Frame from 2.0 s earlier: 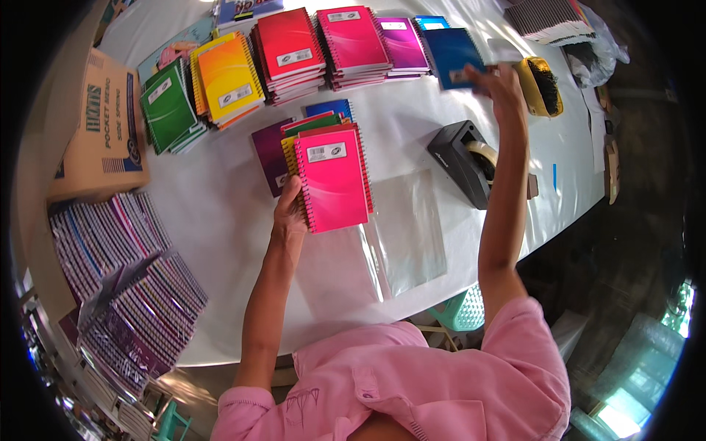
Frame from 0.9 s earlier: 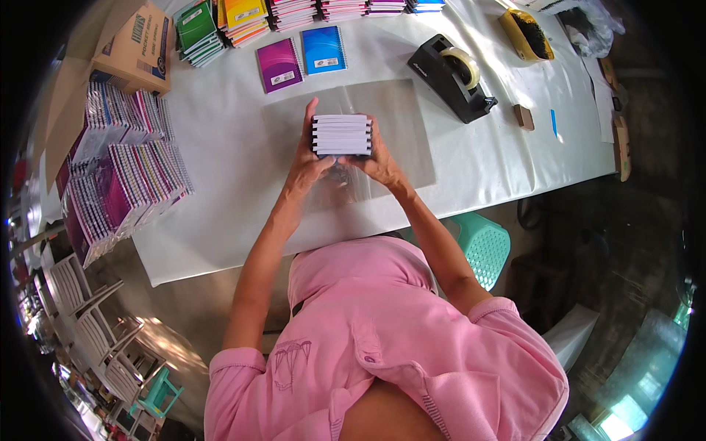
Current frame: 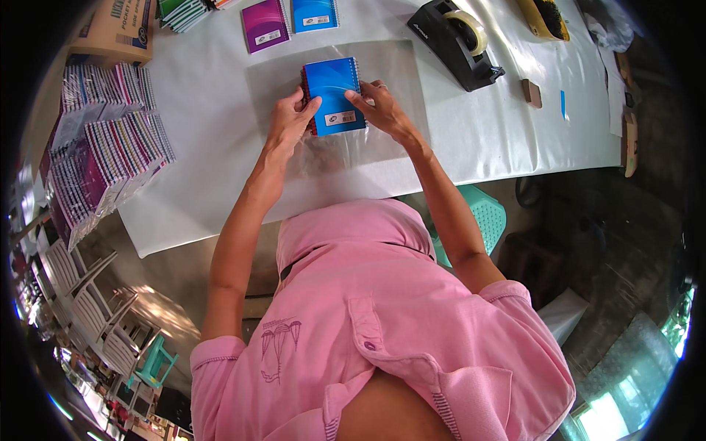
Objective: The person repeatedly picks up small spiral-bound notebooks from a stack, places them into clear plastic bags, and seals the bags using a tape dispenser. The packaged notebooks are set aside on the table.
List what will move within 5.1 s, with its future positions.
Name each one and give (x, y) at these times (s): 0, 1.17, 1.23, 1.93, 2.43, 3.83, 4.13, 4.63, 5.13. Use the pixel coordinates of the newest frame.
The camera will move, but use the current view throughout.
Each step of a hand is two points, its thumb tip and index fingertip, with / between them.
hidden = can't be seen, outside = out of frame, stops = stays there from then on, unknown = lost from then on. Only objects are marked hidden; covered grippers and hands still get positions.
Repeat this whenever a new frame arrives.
clear plastic wrapper: (336, 110) (343, 105) (341, 105) (342, 104) (337, 104) (328, 109) (314, 112) (338, 111) (337, 108)
left hand: (320, 97)/(316, 92) (319, 101)/(308, 89) (321, 103)/(307, 87) (323, 106)/(302, 90) (322, 106)/(297, 87) (306, 116)/(286, 95) (286, 152)/(268, 130) (336, 167)/(330, 135) (319, 110)/(310, 107)
right hand: (344, 94)/(352, 94) (425, 112)/(433, 110) (425, 112)/(432, 109) (421, 112)/(429, 107) (407, 111)/(406, 108) (354, 119)/(336, 117) (349, 121)/(333, 118) (319, 127)/(328, 122) (320, 126)/(330, 122)

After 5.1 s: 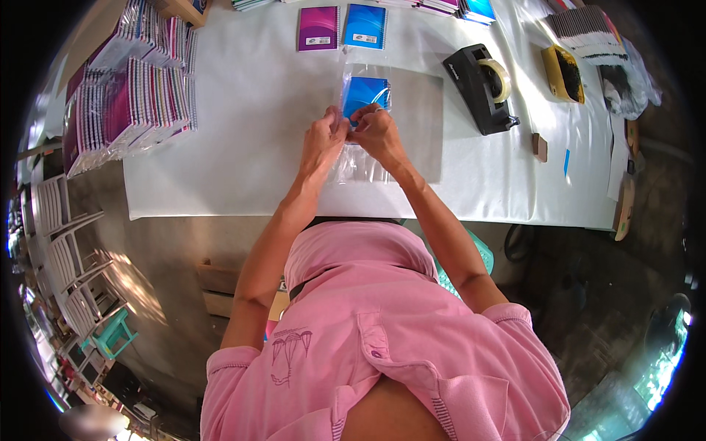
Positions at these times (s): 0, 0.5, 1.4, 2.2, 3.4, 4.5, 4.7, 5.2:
clear plastic wrapper: (363, 123) (361, 123) (361, 120) (366, 118) (357, 122) (365, 126) (369, 123) (377, 115)
left hand: (348, 120)/(339, 115) (339, 116)/(336, 121) (348, 118)/(369, 83) (354, 109)/(378, 104) (343, 106)/(391, 56) (360, 101)/(391, 57) (359, 87)/(352, 40) (354, 136)/(342, 78)
right hand: (345, 134)/(355, 134) (346, 137)/(358, 137) (352, 138)/(360, 137) (389, 144)/(359, 126) (516, 122)/(510, 120) (363, 126)/(382, 117) (361, 123)/(384, 115) (372, 142)/(403, 98)

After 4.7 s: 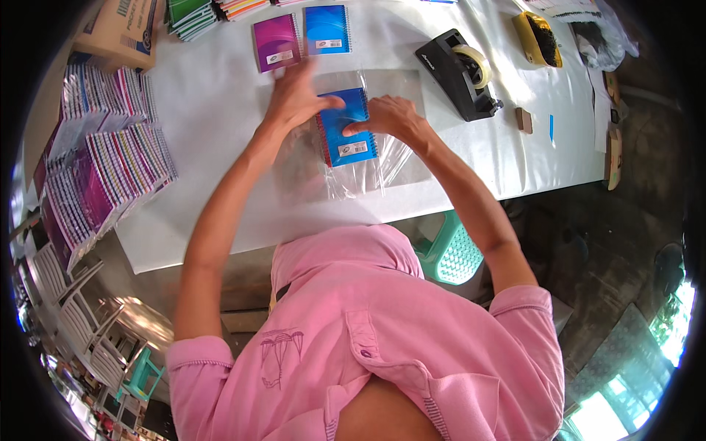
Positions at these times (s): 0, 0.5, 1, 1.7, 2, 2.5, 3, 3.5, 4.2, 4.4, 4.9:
left hand: (333, 100)/(316, 50) (341, 160)/(315, 100) (324, 154)/(319, 118) (328, 142)/(340, 124) (331, 121)/(337, 97) (321, 140)/(339, 107) (311, 146)/(351, 110) (307, 144)/(347, 109) (318, 146)/(352, 113) (328, 143)/(356, 109) (369, 142)/(405, 92)
right hand: (343, 137)/(364, 120) (360, 161)/(383, 108) (360, 162)/(374, 120) (349, 148)/(357, 128) (358, 121)/(360, 106) (358, 123)/(351, 114) (488, 97)/(491, 94) (498, 121)/(502, 117) (358, 145)/(356, 158) (359, 149)/(356, 165) (310, 173)/(303, 167)

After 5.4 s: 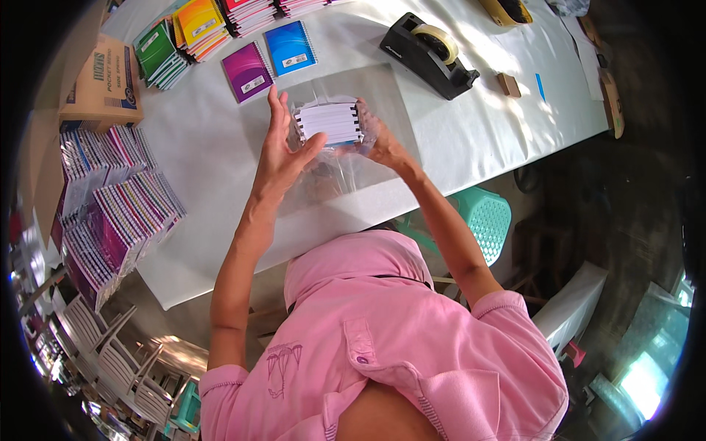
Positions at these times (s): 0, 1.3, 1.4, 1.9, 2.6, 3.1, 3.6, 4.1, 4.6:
left hand: (324, 135)/(274, 88) (309, 159)/(311, 129) (310, 160)/(312, 131) (308, 155)/(314, 128) (310, 139)/(317, 121) (314, 130)/(326, 111) (304, 156)/(326, 124) (296, 156)/(331, 121) (298, 152)/(334, 120)
right hand: (339, 155)/(338, 105) (336, 164)/(328, 133) (337, 164)/(329, 133) (362, 115)/(351, 89) (333, 134)/(344, 122) (335, 129)/(332, 116) (366, 142)/(333, 137) (458, 73)/(458, 68) (483, 92)/(486, 91)

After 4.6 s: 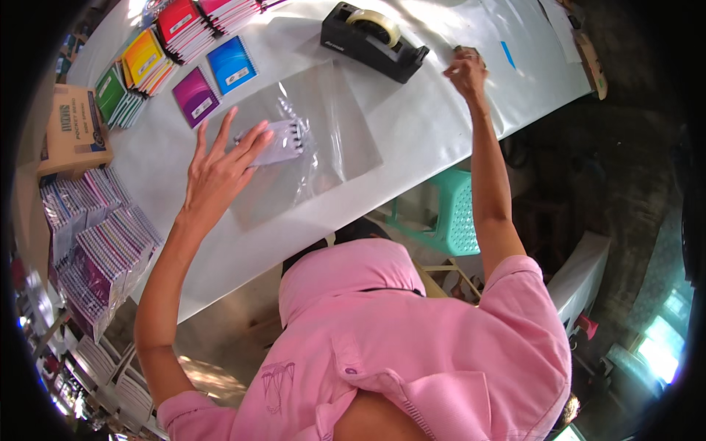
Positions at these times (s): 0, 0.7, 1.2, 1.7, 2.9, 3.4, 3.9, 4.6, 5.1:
stack of spiral notebooks: (271, 143) (278, 147) (289, 166) (285, 164) hidden hidden hidden hidden hidden
clear plastic wrapper: (271, 143) (278, 147) (289, 166) (285, 164) hidden hidden hidden hidden hidden
black tape dispenser: (373, 42) (373, 42) (373, 42) (373, 42) (373, 42) (373, 42) (368, 41) (350, 40) (344, 41)
left hand: (244, 170)/(269, 132) (262, 164)/(270, 124) (260, 167)/(279, 149) (258, 140)/(246, 120) (288, 161)/(291, 133) (317, 157)/(316, 120) (313, 159)/(324, 110) (313, 135)/(336, 98) (313, 126)/(331, 83)
right hand: (441, 69)/(444, 67) (279, 165)/(282, 179) (319, 168)/(304, 175) (325, 156)/(304, 164) (348, 143)/(336, 121) (360, 135)/(358, 136) (389, 78)/(414, 56) (359, 73)/(395, 65) (348, 74)/(387, 66)

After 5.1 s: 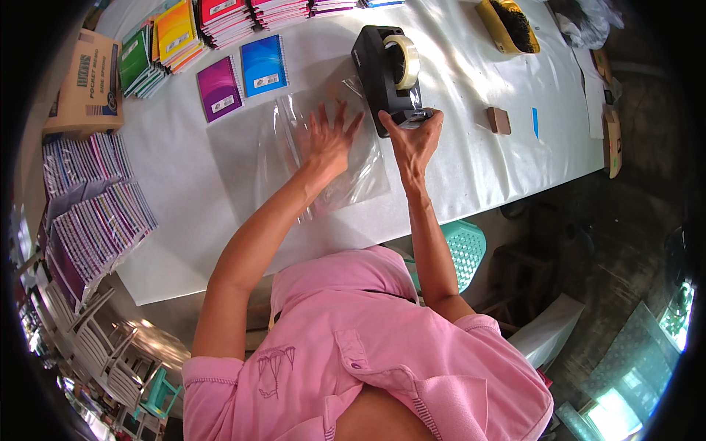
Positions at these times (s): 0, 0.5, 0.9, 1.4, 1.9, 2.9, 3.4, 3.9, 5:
black tape dispenser: (389, 79) (385, 82) (393, 78) (386, 87) (376, 85) stops
purple spiral notebook: outside outside outside outside outside (229, 75) (230, 96) (221, 114) (194, 125)
pink spiral notebook: outside outside outside outside outside outside (210, 80) (206, 108) (183, 131)
red spiral notebook: outside outside outside outside outside outside outside (215, 6) (173, 114)
yellow spiral notebook: (175, 29) (175, 29) (175, 29) (175, 29) (175, 29) (175, 29) (175, 29) (175, 29) (150, 53)
left hand: (332, 150)/(362, 113) (342, 144)/(361, 108) (334, 150)/(360, 107) (333, 155)/(352, 104) (305, 156)/(294, 111) (206, 67)/(219, 57) (177, 88)/(215, 63) (185, 105)/(209, 97) (155, 129)/(176, 111)
right hand: (382, 114)/(421, 116) (376, 119)/(415, 119) (382, 111)/(414, 121) (372, 129)/(414, 123) outside outside (184, 58)/(172, 57) outside (183, 62)/(159, 59)

